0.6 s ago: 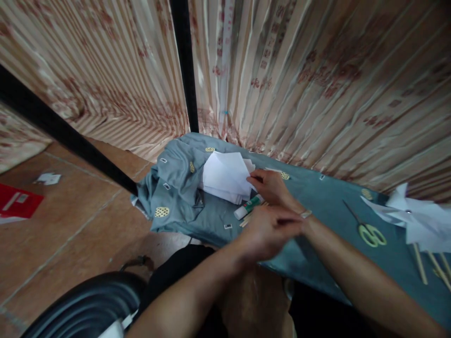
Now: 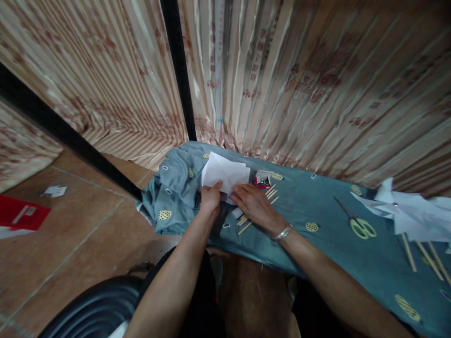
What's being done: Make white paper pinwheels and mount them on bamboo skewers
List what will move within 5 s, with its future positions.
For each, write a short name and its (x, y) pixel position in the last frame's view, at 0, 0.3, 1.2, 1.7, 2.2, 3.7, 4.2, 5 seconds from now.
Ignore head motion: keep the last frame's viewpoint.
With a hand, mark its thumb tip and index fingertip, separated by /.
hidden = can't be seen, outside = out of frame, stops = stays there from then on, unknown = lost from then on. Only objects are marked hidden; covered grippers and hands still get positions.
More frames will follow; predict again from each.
white square paper sheet: (225, 174) (226, 173) (226, 174) (228, 175) (231, 178) (307, 211) (315, 233) (303, 223)
left hand: (226, 179)/(220, 177) (216, 177)/(213, 173) (238, 194)/(242, 186) (236, 188)/(240, 185) (232, 188)/(236, 193) (296, 228)/(303, 232) (306, 255)/(311, 253) (297, 253)/(308, 237)
right hand: (235, 195)/(233, 191) (261, 169)/(261, 165) (244, 181)/(248, 184) (250, 179)/(251, 181) (247, 183)/(250, 184) (326, 230)/(357, 202) (338, 269)/(323, 256) (309, 219)/(304, 215)

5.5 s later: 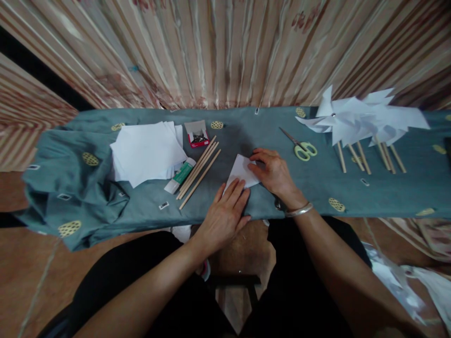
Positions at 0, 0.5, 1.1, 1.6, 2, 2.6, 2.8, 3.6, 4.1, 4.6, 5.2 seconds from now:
left hand: (249, 217)/(249, 192) (250, 218)/(249, 192) (249, 219)/(249, 193) (247, 219)/(250, 190) (245, 218)/(249, 191) (245, 218)/(249, 190) (244, 218)/(249, 191) (226, 229)/(234, 201) (221, 235)/(228, 205) stops
right hand: (250, 164)/(248, 161) (250, 164)/(248, 161) (251, 162)/(247, 160) (248, 182)/(256, 161) (246, 181)/(252, 163) (251, 178)/(256, 162) (273, 169)/(281, 154) (283, 168)/(285, 156) (241, 192)/(253, 166) (268, 176)/(277, 155) (247, 183)/(259, 155)

